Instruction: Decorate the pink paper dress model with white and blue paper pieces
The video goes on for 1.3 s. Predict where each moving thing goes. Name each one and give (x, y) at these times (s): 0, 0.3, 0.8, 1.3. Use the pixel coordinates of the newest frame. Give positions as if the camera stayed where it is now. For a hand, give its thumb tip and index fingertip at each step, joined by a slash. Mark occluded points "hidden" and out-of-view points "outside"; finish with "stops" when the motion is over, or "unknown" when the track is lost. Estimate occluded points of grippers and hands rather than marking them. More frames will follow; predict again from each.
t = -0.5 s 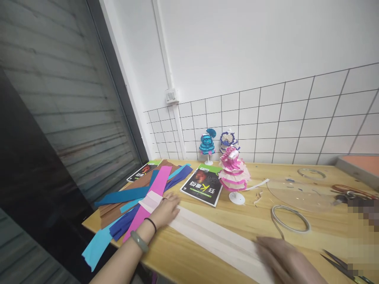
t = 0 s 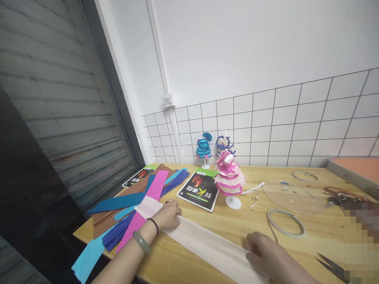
white crepe paper strip: (204, 243) (206, 238) (223, 228) (229, 230)
left hand: (177, 222)/(180, 219) (163, 212)/(167, 212) (169, 202)/(165, 202) (169, 202)/(164, 203)
right hand: (259, 255)/(256, 259) (257, 249)/(260, 252) (281, 231)/(292, 245) (296, 230)/(307, 248)

